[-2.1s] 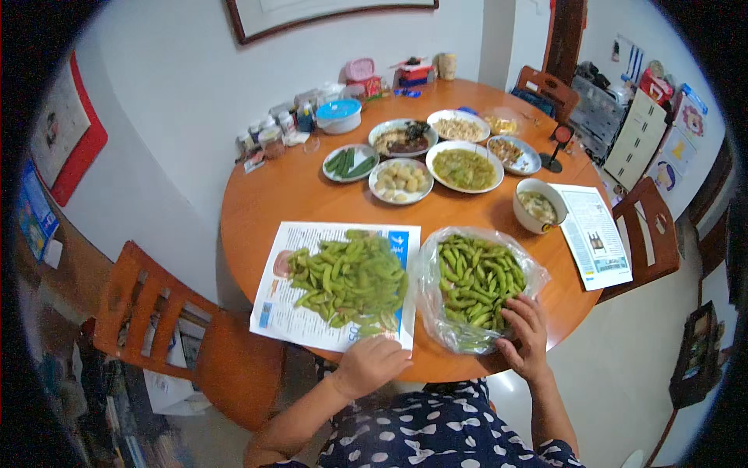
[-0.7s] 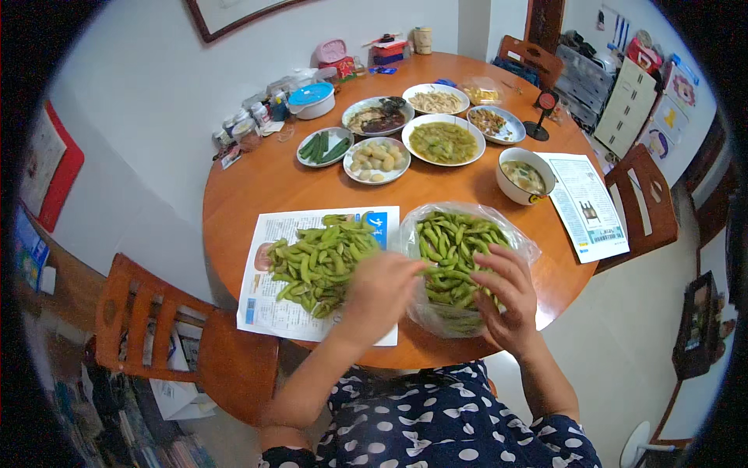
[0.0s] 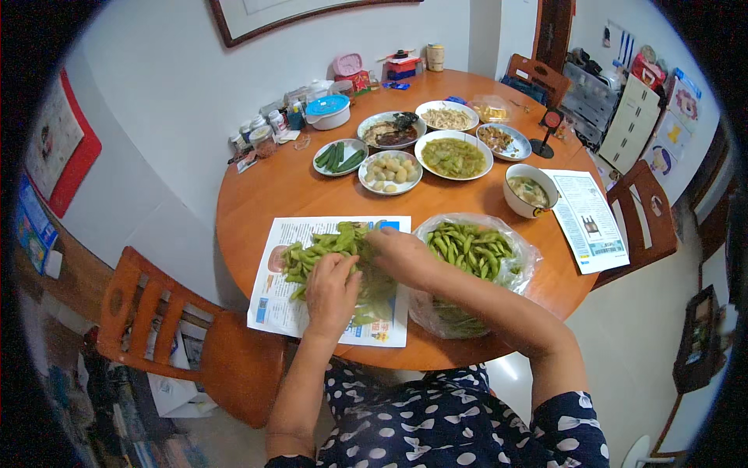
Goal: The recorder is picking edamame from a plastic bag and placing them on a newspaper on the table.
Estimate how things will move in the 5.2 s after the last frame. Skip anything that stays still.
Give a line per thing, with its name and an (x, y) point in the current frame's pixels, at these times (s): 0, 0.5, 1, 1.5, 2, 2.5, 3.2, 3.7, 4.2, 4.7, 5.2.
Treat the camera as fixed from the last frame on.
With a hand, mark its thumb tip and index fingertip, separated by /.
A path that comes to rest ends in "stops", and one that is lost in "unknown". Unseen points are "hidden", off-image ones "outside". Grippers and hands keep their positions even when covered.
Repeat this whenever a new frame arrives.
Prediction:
left hand: (358, 276)/(354, 259) (361, 270)/(356, 249) (373, 270)/(374, 249) (384, 282)/(385, 264) (381, 272)/(380, 266) (362, 255)/(361, 237) (365, 258)/(365, 236) (367, 255)/(366, 247) (387, 265)/(387, 258) (355, 255)/(354, 236) (357, 273)/(367, 256)
right hand: (376, 259)/(372, 242) (384, 250)/(382, 242) (467, 258)/(459, 249) (458, 280)/(456, 272) (405, 277)/(393, 261) (455, 255)/(453, 250) (424, 273)/(415, 256) (404, 264)/(397, 249) (404, 266)/(403, 257) (454, 260)/(455, 259) (427, 274)/(423, 265)

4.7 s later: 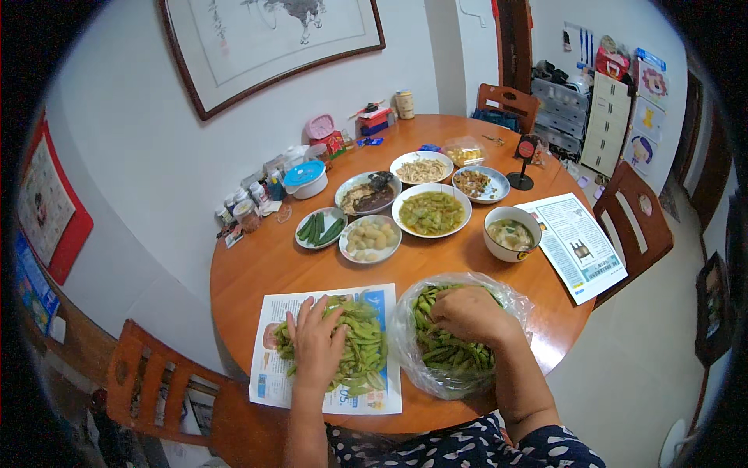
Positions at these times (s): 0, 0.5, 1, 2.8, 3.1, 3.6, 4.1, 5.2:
left hand: (343, 329)/(341, 310) (348, 345)/(356, 329) (351, 343)/(346, 333) (338, 332)/(335, 325) (355, 332)/(352, 327) (398, 338)/(395, 326) (342, 331)/(334, 314) (346, 328)/(344, 312)
right hand: (442, 320)/(443, 319) (415, 340)/(411, 331) (406, 339)/(400, 329) (419, 334)/(414, 322) (409, 336)/(401, 320) (414, 332)/(411, 325) (443, 312)/(448, 313) (408, 327)/(394, 303)

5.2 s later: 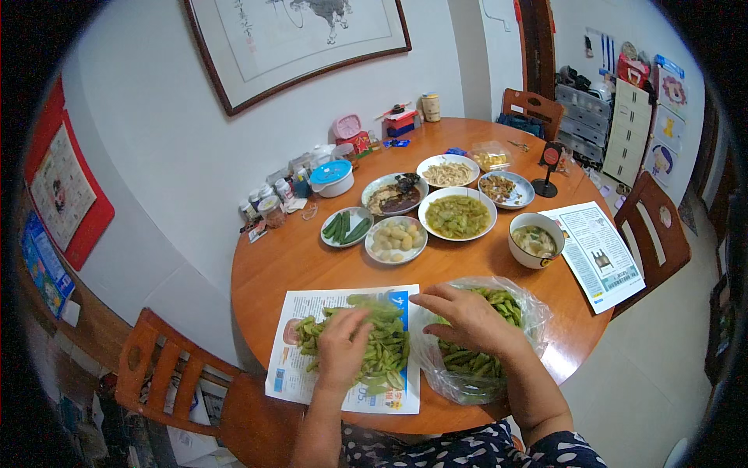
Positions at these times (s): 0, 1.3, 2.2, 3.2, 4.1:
small green edamame pod: hidden (424, 320) (428, 323) (296, 275) (303, 277)
left hand: (368, 327)/(367, 311) (419, 331)/(419, 317) (419, 334)/(421, 323) (295, 275)/(292, 271) (388, 342)/(387, 326)
right hand: (430, 328)/(417, 303) (434, 331)/(431, 317) (462, 330)/(464, 323) (437, 337)/(434, 324) (430, 337)/(427, 324)

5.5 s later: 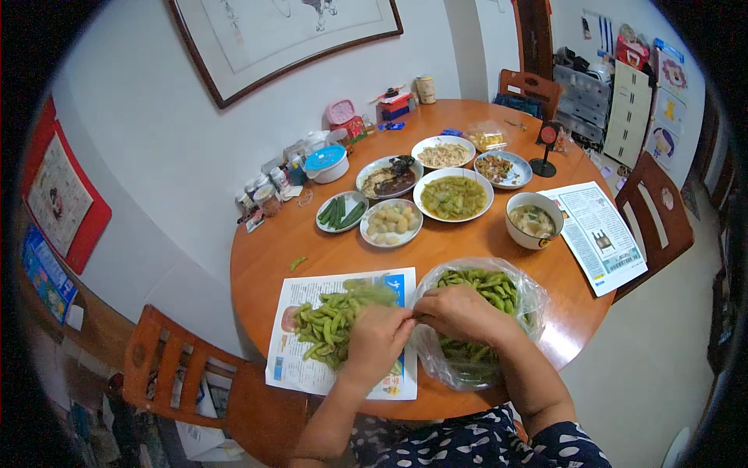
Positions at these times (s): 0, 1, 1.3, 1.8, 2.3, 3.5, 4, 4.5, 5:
left hand: (412, 323)/(407, 318) (382, 302)/(382, 294) (391, 316)/(393, 305) (409, 325)/(410, 313) (358, 322)/(356, 308) (378, 300)/(380, 289) (373, 291)/(376, 289) (403, 311)/(404, 303) (365, 325)/(366, 308)
right hand: (424, 322)/(420, 312) (448, 314)/(443, 301) (425, 322)/(416, 305) (440, 307)/(437, 302) (462, 298)/(469, 297) (433, 307)/(432, 297) (430, 306)/(427, 296) (420, 321)/(416, 308) (471, 306)/(464, 302)

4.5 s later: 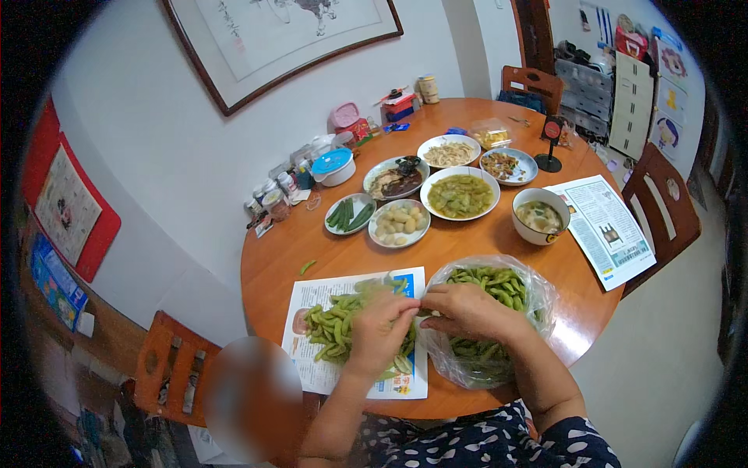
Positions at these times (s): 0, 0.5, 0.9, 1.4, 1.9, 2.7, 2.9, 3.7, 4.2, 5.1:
left hand: (411, 310)/(412, 303) (375, 326)/(375, 309) (366, 330)/(367, 313) (345, 327)/(354, 315) (414, 322)/(416, 306) (364, 334)/(361, 318) (364, 332)/(360, 320) (364, 314)/(359, 311) (463, 325)/(461, 311) (367, 338)/(364, 318)
right hand: (429, 320)/(425, 307) (479, 304)/(473, 300) (456, 309)/(446, 301) (437, 318)/(430, 306) (434, 322)/(429, 309) (456, 313)/(456, 304) (437, 324)/(429, 311) (434, 304)/(427, 289) (478, 249)/(478, 233) (422, 314)/(418, 305)

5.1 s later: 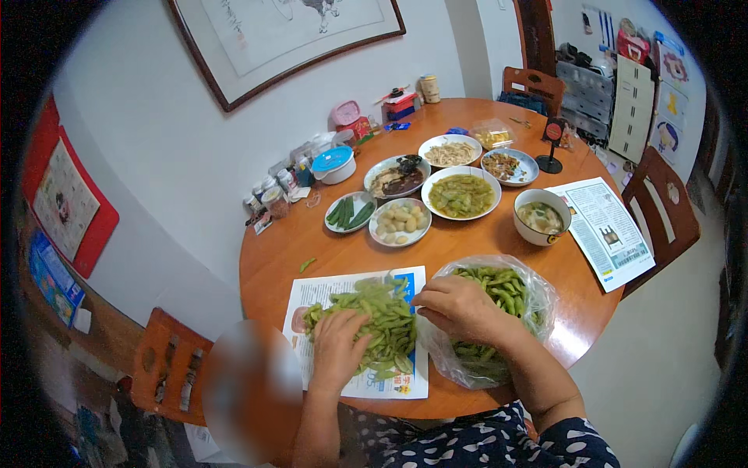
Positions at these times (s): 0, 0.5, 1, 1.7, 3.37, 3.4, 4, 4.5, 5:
left hand: (367, 337)/(364, 316) (360, 327)/(361, 315) (353, 317)/(351, 311) (394, 317)/(391, 302) (346, 316)/(348, 306) (354, 316)/(356, 306) (444, 335)/(450, 326) (345, 320)/(347, 307) (360, 324)/(361, 311)
right hand: (424, 313)/(420, 304) (425, 312)/(421, 304) (423, 313)/(419, 304) (455, 297)/(456, 290) (439, 308)/(437, 297) (439, 306)/(436, 296) (457, 310)/(455, 304) (447, 306)/(444, 298) (440, 312)/(438, 304)

